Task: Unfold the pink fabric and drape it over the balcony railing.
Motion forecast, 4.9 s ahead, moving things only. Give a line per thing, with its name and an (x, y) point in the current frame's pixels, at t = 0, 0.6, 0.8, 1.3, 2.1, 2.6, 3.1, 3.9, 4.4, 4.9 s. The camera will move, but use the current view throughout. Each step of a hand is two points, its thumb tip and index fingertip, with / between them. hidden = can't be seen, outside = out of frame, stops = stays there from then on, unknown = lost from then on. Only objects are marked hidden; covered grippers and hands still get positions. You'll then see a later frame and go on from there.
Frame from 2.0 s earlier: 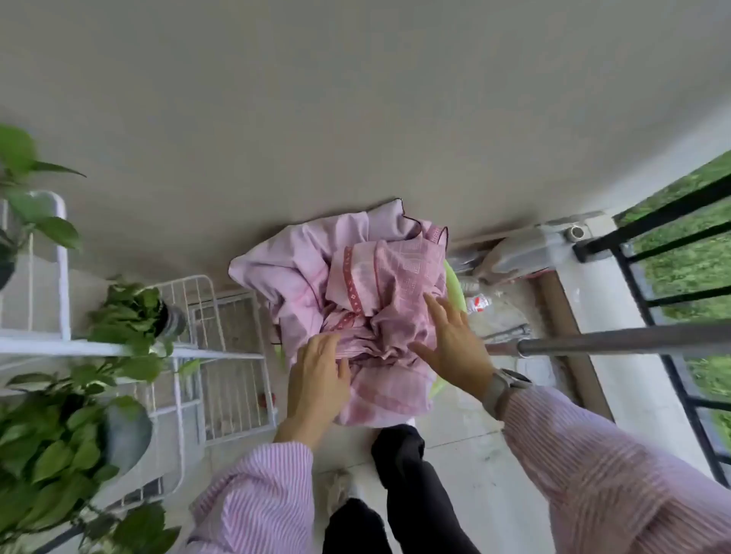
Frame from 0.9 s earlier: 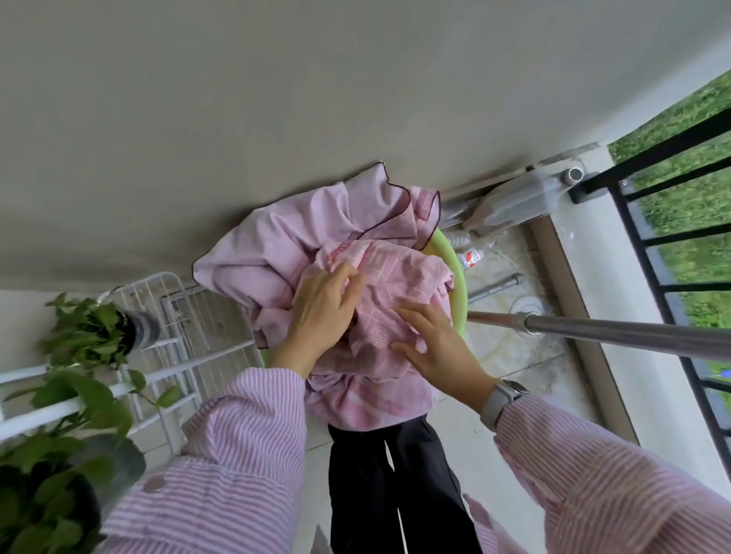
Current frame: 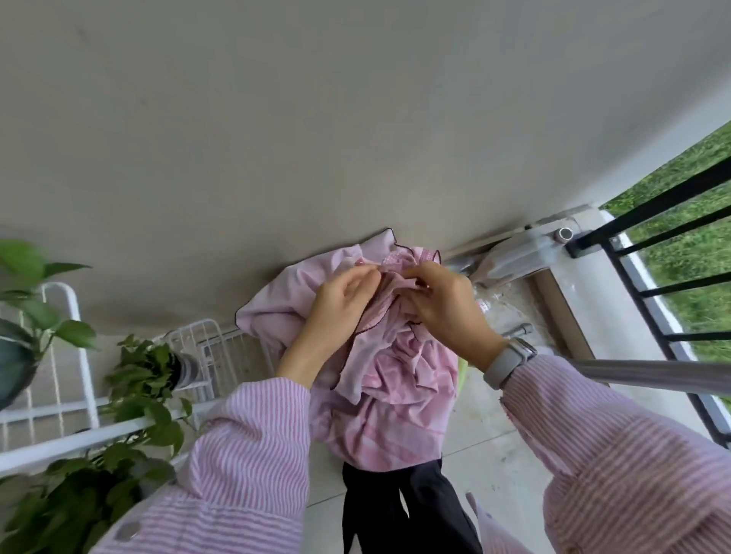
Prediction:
pink patterned bedsheet: (368, 348) (405, 348) (387, 308) hidden hidden hidden hidden hidden hidden hidden
left hand: (382, 280)/(389, 282) (425, 163)/(407, 166) outside unknown
right hand: (399, 284)/(400, 275) (473, 122)/(467, 74) (450, 120)/outside unknown

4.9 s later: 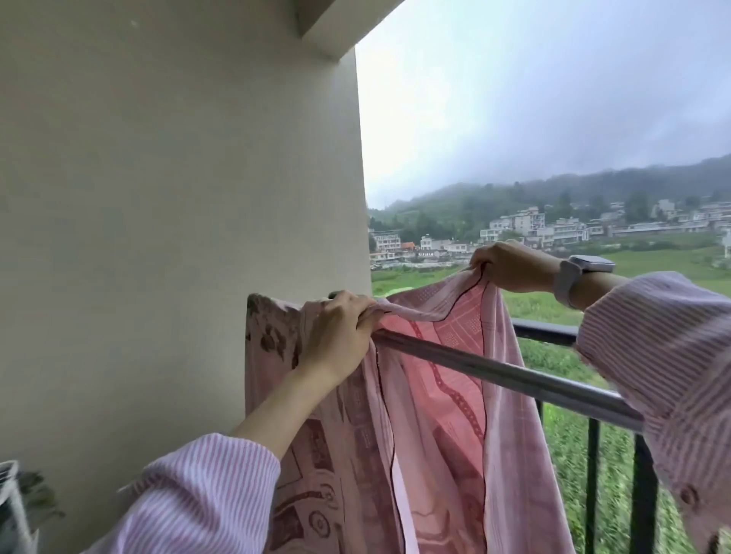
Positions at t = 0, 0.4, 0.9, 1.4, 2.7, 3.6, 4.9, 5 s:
pink patterned bedsheet: (365, 428) (430, 514) outside hidden hidden hidden hidden hidden
left hand: (382, 306)/(386, 299) (503, 358)/(499, 352) unknown
right hand: (486, 258)/(470, 269) (637, 281)/(619, 287) outside unknown

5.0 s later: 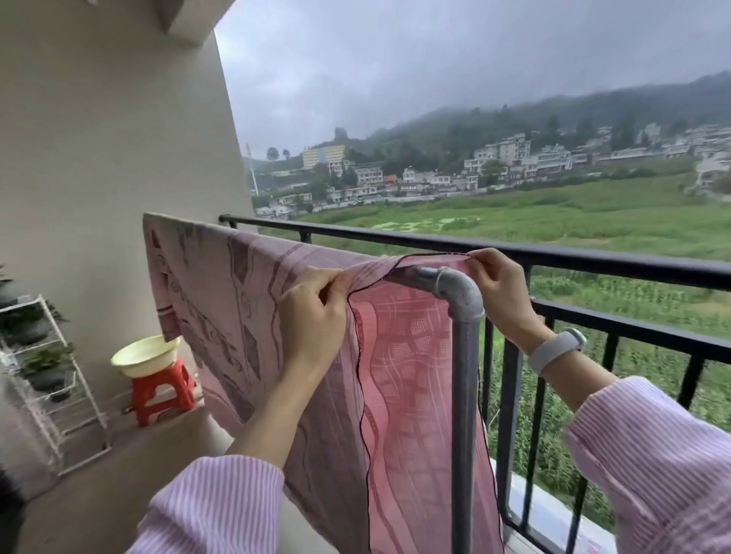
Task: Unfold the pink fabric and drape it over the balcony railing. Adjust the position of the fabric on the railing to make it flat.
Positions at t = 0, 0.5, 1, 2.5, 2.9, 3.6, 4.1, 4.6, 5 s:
pink patterned bedsheet: (268, 360) (374, 378) (405, 393) (386, 400) (381, 402) (387, 404) (402, 406) (401, 422) (381, 409)
left hand: (343, 267)/(350, 270) (394, 332)/(392, 335) (488, 404)/(446, 380) (500, 489)/(443, 473) (443, 540)/outside outside (470, 544)/(460, 533) outside outside/(467, 546)
right hand: (467, 259)/(459, 258) (486, 254)/(476, 254) (503, 405)/(493, 367) (498, 446)/(482, 402) (471, 456)/(499, 467) (493, 431)/(497, 430) (506, 473)/(501, 473) (518, 434)/(511, 420) (546, 540)/(524, 487)

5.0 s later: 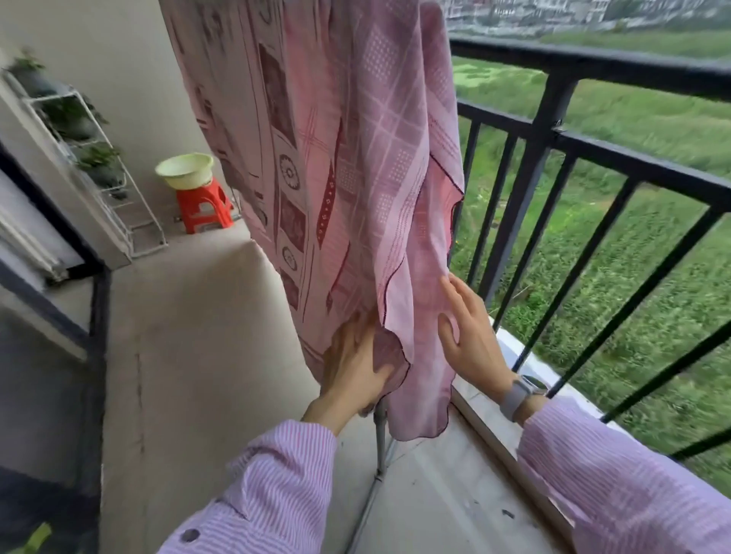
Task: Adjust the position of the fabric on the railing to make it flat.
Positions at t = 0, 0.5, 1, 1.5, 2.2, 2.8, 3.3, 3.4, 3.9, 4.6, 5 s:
pink patterned bedsheet: (320, 183) (291, 192) (394, 164) (394, 164) (394, 164) (394, 164) (394, 164) (157, 22) (150, 18) (156, 18) (146, 5)
left hand: (396, 358)/(379, 308) (251, 377)/(250, 336) (140, 265)/(136, 244) (101, 126)/(96, 114) (109, 73)/(109, 67) (144, 19)/(146, 17) outside outside outside outside outside
right hand: (442, 312)/(442, 275) (293, 394)/(308, 381) (193, 243)/(203, 242) (154, 126)/(156, 117) (142, 75)/(141, 65) (162, 36)/(159, 25) (159, 2)/outside (159, 0)/outside outside outside outside

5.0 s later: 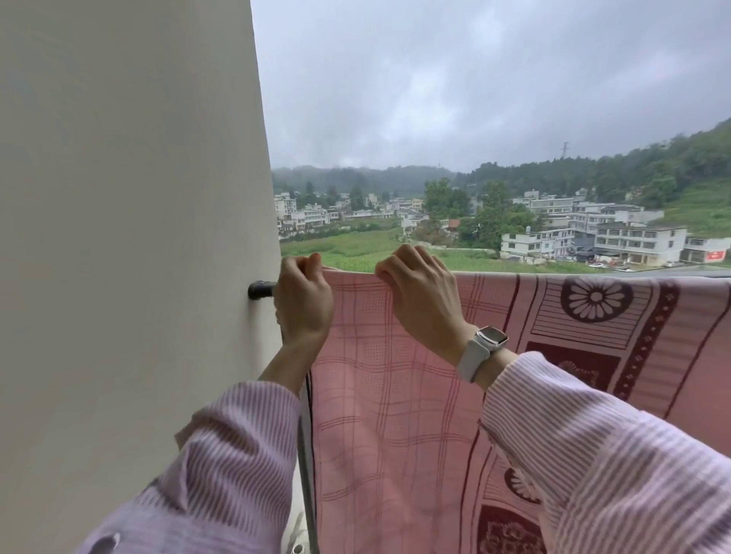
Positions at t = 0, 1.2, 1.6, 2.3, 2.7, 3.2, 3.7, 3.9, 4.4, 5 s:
pink patterned bedsheet: (543, 348) (584, 448) (536, 444) (494, 431) (490, 420) (487, 424) (537, 450) (542, 450) (536, 458) (597, 435)
left hand: (309, 249)/(305, 260) (319, 344)/(324, 360) (285, 347)/(296, 360) (275, 314)/(287, 321) (310, 274)/(302, 276) (264, 303)/(261, 305) (325, 431)/(317, 460) (313, 487)/(301, 523) (313, 526)/(275, 510) outside/(506, 515)
right hand: (391, 276)/(383, 273) (436, 356)/(438, 310) (398, 346)/(395, 309) (383, 328)/(377, 298) (387, 311)/(380, 294) (407, 325)/(396, 301) (444, 491)/(438, 441) (465, 530)/(478, 473) (526, 539)/(569, 506) (605, 478)/(597, 489)

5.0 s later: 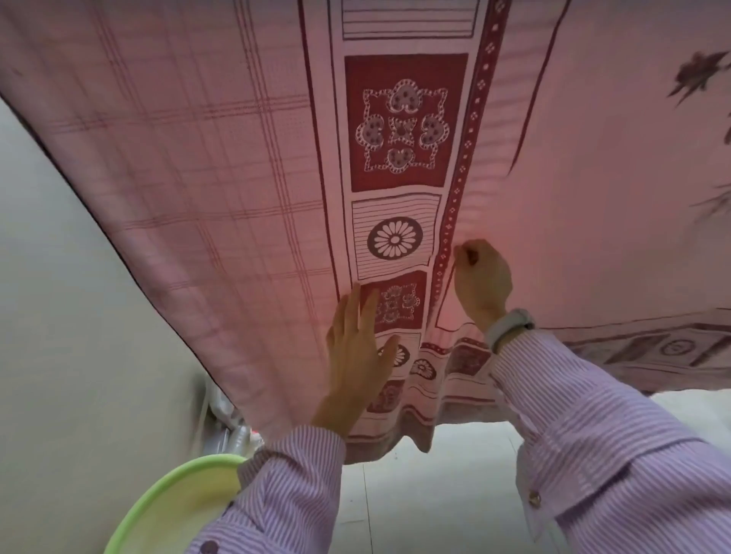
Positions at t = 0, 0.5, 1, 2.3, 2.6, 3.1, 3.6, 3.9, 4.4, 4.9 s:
pink patterned bedsheet: (468, 211) (461, 219) (461, 219) (414, 203) (407, 209) (389, 219) (385, 222) (497, 255) stops
left hand: (399, 332)/(373, 290) (331, 253)/(308, 220) outside outside outside outside outside outside (319, 33)/outside (602, 0)/outside
right hand: (466, 244)/(457, 255) (487, 234)/(494, 206) (260, 51)/outside outside outside outside (103, 24)/outside (191, 19)/outside (442, 26)/outside (697, 13)/outside

